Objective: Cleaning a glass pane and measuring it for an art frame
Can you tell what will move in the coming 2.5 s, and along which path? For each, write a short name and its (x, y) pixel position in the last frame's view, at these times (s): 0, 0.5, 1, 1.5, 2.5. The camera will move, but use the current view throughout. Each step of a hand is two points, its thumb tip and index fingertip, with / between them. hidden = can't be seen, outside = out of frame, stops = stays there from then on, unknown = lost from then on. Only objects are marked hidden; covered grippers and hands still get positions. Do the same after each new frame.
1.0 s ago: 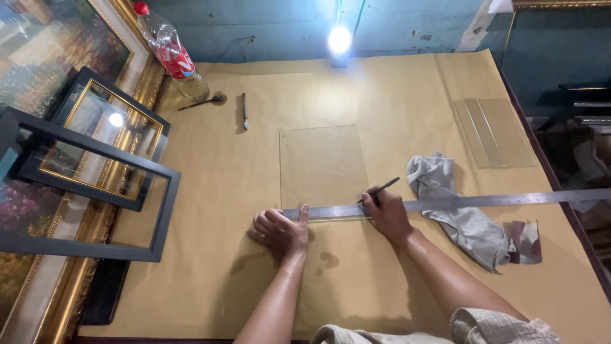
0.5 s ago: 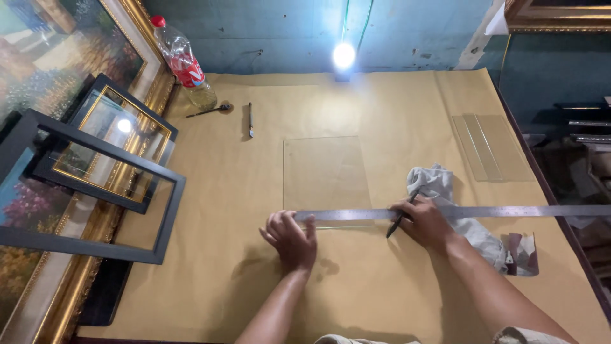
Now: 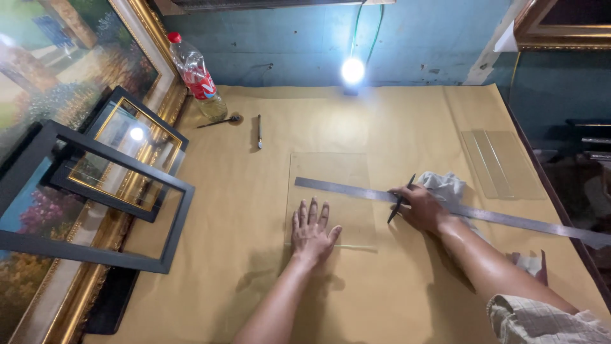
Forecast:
clear glass pane: (331, 201) (310, 224) stops
long steel ruler: (452, 208) (419, 195) (418, 190) (410, 184) (409, 186)
black pen: (401, 199) (371, 190) (372, 186) (376, 177) (350, 164)
left hand: (341, 228)/(326, 206) (310, 237)/(297, 220) (291, 184)/(269, 182) stops
right hand: (394, 207)/(389, 190) (363, 197)/(360, 187) (360, 194)/(359, 183) (368, 173)/(362, 166) (337, 168)/(339, 176)

